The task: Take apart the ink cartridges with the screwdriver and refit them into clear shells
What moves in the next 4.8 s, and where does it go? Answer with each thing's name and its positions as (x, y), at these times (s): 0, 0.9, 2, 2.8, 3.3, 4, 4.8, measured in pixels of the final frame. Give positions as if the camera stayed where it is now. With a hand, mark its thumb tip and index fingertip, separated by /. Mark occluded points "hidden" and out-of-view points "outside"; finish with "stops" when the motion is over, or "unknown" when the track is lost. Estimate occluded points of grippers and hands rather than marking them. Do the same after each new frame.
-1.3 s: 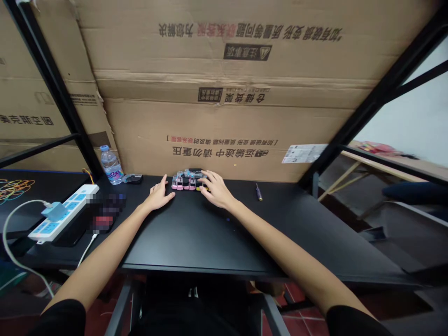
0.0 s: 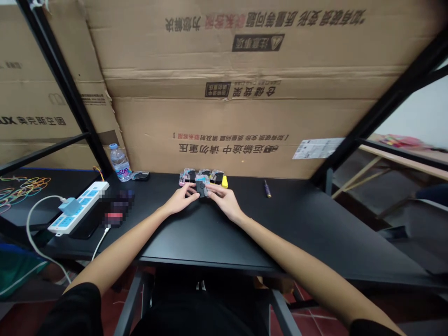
black cartridge body: (201, 189) (198, 187) (200, 196) (200, 199) (201, 198) (202, 199) (208, 194)
clear shell with red and blue print: (202, 179) (208, 190) (198, 188) (195, 193) (196, 193) (197, 194) (191, 192)
left hand: (198, 193)/(197, 185) (192, 185)/(196, 181) (198, 194)/(196, 189) (198, 200)/(198, 192) (199, 201)/(200, 196) (199, 201)/(199, 193) (195, 195)/(192, 178)
right hand: (205, 192)/(204, 186) (213, 190)/(212, 185) (203, 198)/(205, 195) (202, 201)/(203, 201) (205, 196)/(203, 197) (206, 195)/(203, 196) (212, 190)/(209, 188)

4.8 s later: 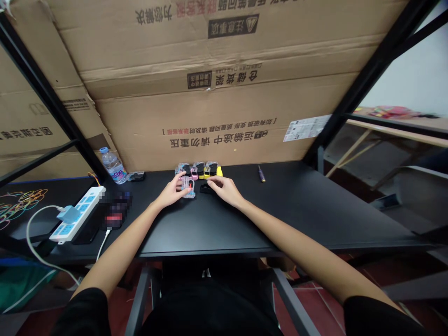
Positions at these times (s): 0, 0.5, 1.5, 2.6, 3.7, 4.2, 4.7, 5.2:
black cartridge body: (205, 188) (206, 188) (209, 189) (208, 189) (204, 191) (206, 192) (198, 187) (196, 192)
clear shell with red and blue print: (188, 188) (190, 191) (198, 190) (164, 169) (155, 175) stops
left hand: (191, 189)/(187, 173) (190, 187)/(192, 178) (196, 191)/(195, 181) (166, 170)/(163, 165) (160, 181)/(161, 176) (179, 181)/(182, 175) (199, 193)/(200, 183) (199, 193)/(198, 188)
right hand: (207, 183)/(205, 181) (208, 188)/(204, 184) (202, 186)/(201, 188) (202, 192)/(199, 178) (205, 191)/(199, 187) (205, 194)/(199, 183) (199, 191)/(198, 184) (199, 192)/(197, 186)

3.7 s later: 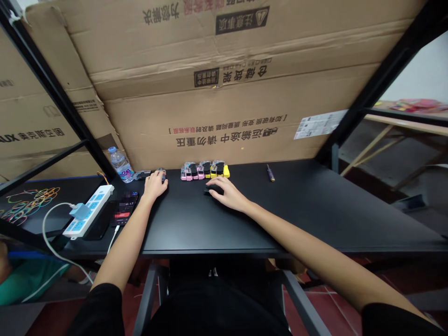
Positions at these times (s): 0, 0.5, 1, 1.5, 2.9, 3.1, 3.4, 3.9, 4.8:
left hand: (166, 180)/(167, 175) (185, 180)/(188, 174) (206, 192)/(207, 182) (206, 192)/(204, 187) (205, 193)/(212, 187) (205, 192)/(212, 187) (206, 193)/(213, 188) (206, 195)/(213, 190) (203, 188)/(203, 176)
right hand: (211, 191)/(206, 186) (211, 193)/(206, 182) (206, 190)/(204, 183) (206, 191)/(204, 185) (209, 186)/(209, 196) (209, 186)/(209, 197) (209, 186)/(209, 197) (208, 187)/(206, 198) (251, 167)/(256, 159)

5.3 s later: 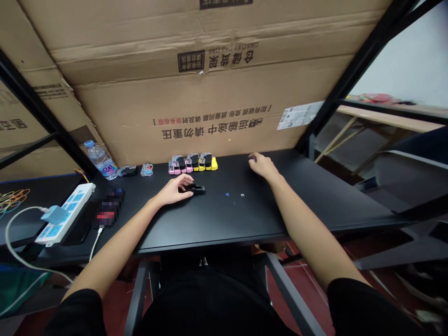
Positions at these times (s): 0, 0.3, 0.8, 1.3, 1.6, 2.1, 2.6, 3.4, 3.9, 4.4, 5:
purple screwdriver: (252, 159) (238, 154) (210, 168) (211, 172) (211, 172) (208, 169) (205, 167) (203, 166) (210, 169) (206, 170) (205, 167)
left hand: (193, 194)/(193, 182) (198, 194)/(197, 184) (198, 194)/(198, 185) (199, 195)/(199, 186) stops
right hand: (250, 161)/(248, 158) (238, 152)/(229, 149) (208, 166)/(204, 173) (201, 177)/(202, 180) (202, 177)/(203, 181) (201, 172)/(202, 179) (199, 170)/(200, 179) (198, 169)/(201, 179) (203, 173)/(203, 179) (200, 174)/(200, 182) (200, 172)/(200, 179)

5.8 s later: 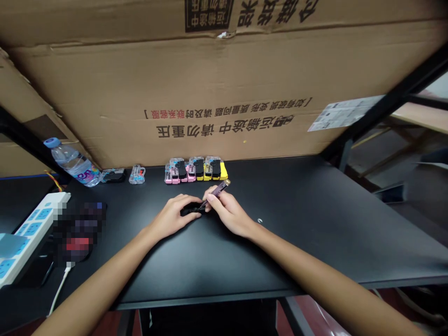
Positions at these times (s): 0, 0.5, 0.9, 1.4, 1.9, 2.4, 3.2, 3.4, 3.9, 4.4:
black cartridge body: (193, 208) (192, 208) (192, 207) (193, 207) (194, 206) (192, 204) (185, 206) (184, 206) (181, 204) (155, 187)
purple screwdriver: (216, 191) (214, 192) (214, 199) (217, 209) (224, 195) (233, 189) (234, 187) (235, 183) (229, 186) (245, 179)
left hand: (201, 214)/(204, 204) (201, 213)/(204, 204) (200, 212)/(203, 203) (199, 212)/(202, 201) (197, 212)/(201, 199) (192, 219)/(196, 196) (184, 210)/(187, 205) (182, 211)/(185, 205) (181, 210)/(181, 204) (156, 189)/(152, 192)
right hand: (208, 194)/(205, 203) (207, 192)/(203, 200) (206, 202)/(201, 209) (207, 210)/(202, 210) (212, 198)/(206, 200) (220, 191)/(216, 195) (228, 194)/(230, 199) (223, 187)/(222, 191) (222, 191)/(222, 195) (235, 180)/(236, 186)

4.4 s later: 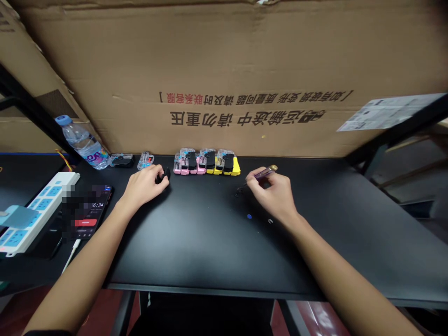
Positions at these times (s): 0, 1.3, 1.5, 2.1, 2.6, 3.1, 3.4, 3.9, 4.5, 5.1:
black cartridge body: (163, 175) (257, 171) (257, 170) (256, 169) (259, 172) stops
purple screwdriver: (260, 175) (269, 173) (268, 171) (267, 171) (237, 208) (228, 208) (232, 202) (247, 194) stops
black cartridge in clear shell: (189, 159) (189, 159) (189, 159) (188, 158) (206, 195) (205, 199) (203, 203) stops
left hand: (164, 177)/(160, 180) (183, 184)/(188, 173) (183, 183)/(187, 172) (184, 178)/(188, 168) (201, 200)/(207, 199) (191, 205)/(196, 183) (208, 213)/(205, 198) (213, 221)/(211, 204) (213, 219)/(216, 204) (210, 218)/(214, 198)
right hand: (250, 176)/(249, 182) (260, 176)/(261, 172) (259, 175)/(261, 165) (258, 172)/(259, 163) (216, 203)/(210, 190) (218, 208)/(217, 201) (223, 198)/(218, 192) (232, 191)/(226, 197) (228, 190)/(224, 203) (225, 197)/(224, 200)

